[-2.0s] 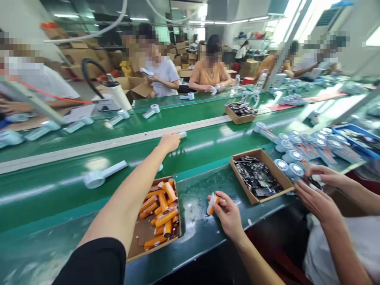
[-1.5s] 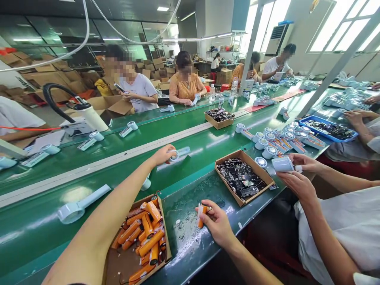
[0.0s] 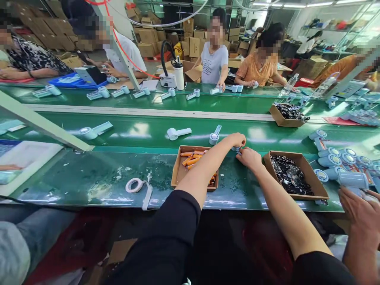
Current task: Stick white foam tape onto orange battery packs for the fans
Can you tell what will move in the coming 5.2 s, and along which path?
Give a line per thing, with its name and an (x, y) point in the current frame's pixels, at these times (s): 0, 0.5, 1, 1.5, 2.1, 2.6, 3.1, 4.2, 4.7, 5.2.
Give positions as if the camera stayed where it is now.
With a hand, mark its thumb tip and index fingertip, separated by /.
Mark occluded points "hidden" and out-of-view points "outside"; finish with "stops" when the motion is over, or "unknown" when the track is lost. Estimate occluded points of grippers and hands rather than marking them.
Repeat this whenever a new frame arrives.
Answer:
white foam tape roll: (134, 185) (134, 185) (134, 185) (141, 196) (41, 215) (159, 185) (179, 189) (137, 191) (140, 188) hidden
orange battery pack: hidden hidden hidden hidden hidden (182, 169) (178, 188) (230, 177) (282, 205) (250, 144)
light blue fan housing: (239, 148) (242, 137) (248, 135) (262, 137) stops
light blue fan housing: (215, 135) (204, 135) (169, 151) (164, 158) (164, 158) (164, 158) (164, 158) (164, 158) (171, 151) hidden
light blue fan housing: (178, 133) (178, 133) (169, 146) (158, 152) stops
left hand: (245, 147)/(243, 144) (205, 143)/(202, 134) (171, 160)/(169, 151) (134, 204)/(138, 202) (69, 215)/(54, 215) (154, 197)/(161, 190) (171, 199)/(180, 196) (146, 183)/(146, 177) (164, 158)/(164, 155) unknown
right hand: (239, 154)/(239, 153) (243, 145)/(242, 142) (246, 141)/(245, 139) (208, 188)/(210, 176) (185, 185)/(182, 180) (189, 167)/(190, 164) (188, 187)/(182, 179) (245, 174)/(252, 163) (267, 204)/(268, 193) (236, 143)/(237, 138)

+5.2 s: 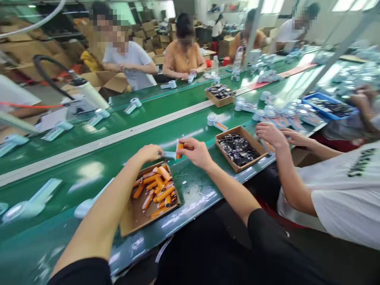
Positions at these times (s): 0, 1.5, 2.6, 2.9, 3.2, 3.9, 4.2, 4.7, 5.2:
white foam tape roll: hidden (85, 271) outside (124, 264) (135, 259) (143, 247) (113, 260) (91, 271) (91, 271)
orange battery pack: (179, 150) hidden (193, 134) stops
orange battery pack: hidden hidden hidden (121, 226) (135, 236) (151, 216) (180, 186) (155, 235) (199, 210)
light blue fan housing: hidden (166, 136) (184, 134) stops
light blue fan housing: (89, 206) (89, 206) (89, 206) (89, 206) (89, 206) (89, 206) (89, 206) (89, 206) (108, 194)
right hand: (177, 149)/(178, 142) (169, 140)/(172, 139) (138, 207)/(131, 208) (122, 229)/(139, 214) (139, 240)/(141, 229) (148, 224)/(154, 208) (173, 194)/(180, 181) (159, 243)/(173, 224) (201, 215)/(211, 211)

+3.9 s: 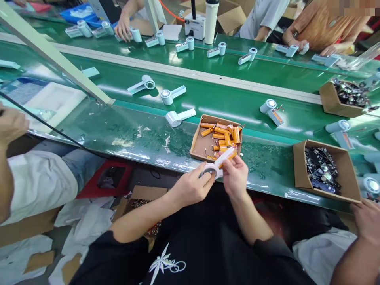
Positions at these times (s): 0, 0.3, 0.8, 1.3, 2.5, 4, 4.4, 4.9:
white foam tape roll: (211, 171) (180, 160) (165, 155) (165, 155) hidden (161, 158) (155, 161) (170, 161)
orange battery pack: (227, 157) (261, 154) (222, 172) (250, 183) (242, 108) (276, 117) stops
light blue fan housing: (179, 117) (179, 117) (179, 117) (186, 116) (232, 116) (266, 113) stops
left hand: (208, 176)/(212, 172) (176, 168)/(183, 164) (198, 161)/(203, 154) (182, 125)/(182, 117) (230, 116)/(229, 112) (161, 167)/(164, 165) (150, 170)/(160, 165) (165, 168)/(175, 164)
right hand: (224, 160)/(226, 153) (255, 156)/(260, 151) (223, 179)/(234, 175) (253, 187)/(260, 191) (238, 109)/(239, 104) (231, 132)/(228, 125) (180, 203)/(186, 201) (204, 127)/(201, 125)

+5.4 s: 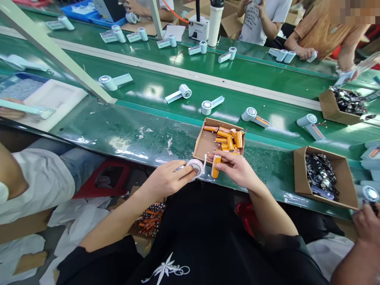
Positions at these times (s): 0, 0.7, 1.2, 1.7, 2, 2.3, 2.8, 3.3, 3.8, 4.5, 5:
white foam tape roll: (195, 168) (194, 185) (152, 152) (152, 152) (152, 152) (152, 152) (152, 152) (152, 152) (160, 157) (140, 156) (187, 165)
orange battery pack: (216, 165) (270, 134) (300, 167) (297, 154) (280, 124) (250, 106) (240, 116) (243, 118) (250, 121) stops
orange battery pack: hidden hidden hidden hidden hidden hidden hidden hidden hidden (209, 129) (224, 143)
light blue fan housing: (211, 105) (211, 105) (211, 105) (230, 113) (230, 115) (233, 115) (233, 115) (233, 112) (242, 118) stops
left hand: (189, 175)/(199, 174) (187, 183)/(190, 183) (204, 126)/(204, 121) (221, 117)/(220, 114) (218, 116)/(220, 117) (225, 116)/(226, 115) (234, 113)/(231, 110) (214, 118)/(215, 114) (157, 162)/(162, 159) (137, 167)/(149, 159) (177, 173)/(189, 170)
right hand: (214, 165)/(210, 153) (263, 137)/(269, 126) (276, 162)/(275, 156) (279, 154)/(285, 146) (264, 128)/(267, 118) (242, 112)/(241, 103) (233, 117)/(232, 114) (236, 118)/(234, 115) (210, 158)/(207, 145) (206, 139)/(205, 141) (217, 143)/(217, 136)

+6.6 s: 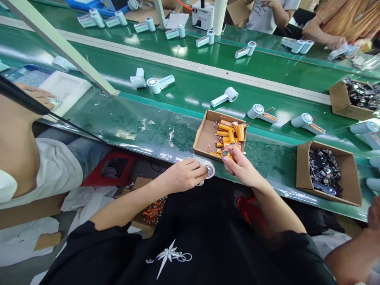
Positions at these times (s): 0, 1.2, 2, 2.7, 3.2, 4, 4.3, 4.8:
white foam tape roll: (207, 169) (216, 170) (160, 135) stops
orange battery pack: hidden (233, 156) (305, 177) (317, 202) (313, 138) (253, 112) (244, 108) (241, 109)
light blue fan housing: (224, 97) (224, 97) (245, 97) (228, 100) (232, 104) (234, 101) (237, 105) (232, 105)
left hand: (202, 175)/(205, 174) (216, 182)/(215, 182) (240, 103)/(236, 97) (224, 103)/(225, 98) (226, 108)/(226, 104) (236, 99)/(235, 95) (171, 129)/(170, 126) (162, 137)/(161, 135)

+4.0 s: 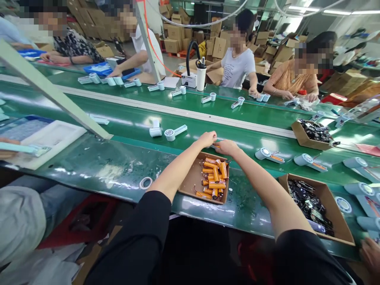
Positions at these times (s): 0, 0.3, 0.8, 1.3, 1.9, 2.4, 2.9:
white foam tape roll: (145, 183) (145, 183) (145, 183) (162, 198) (147, 204) (172, 206) (175, 205)
orange battery pack: (230, 155) (224, 150) (210, 165) stops
light blue fan housing: (216, 143) (217, 147) (202, 165) stops
left hand: (219, 139)/(218, 135) (159, 171)/(159, 167) (151, 178)/(150, 176) (167, 200)/(170, 193) (146, 207)/(158, 203) (170, 209)/(178, 206) (176, 208)/(180, 204)
right hand: (217, 150)/(214, 145) (229, 150)/(227, 144) (180, 205)/(177, 204) (171, 216)/(174, 215) (196, 189)/(202, 189) (200, 192)/(201, 193) (196, 187)/(192, 179)

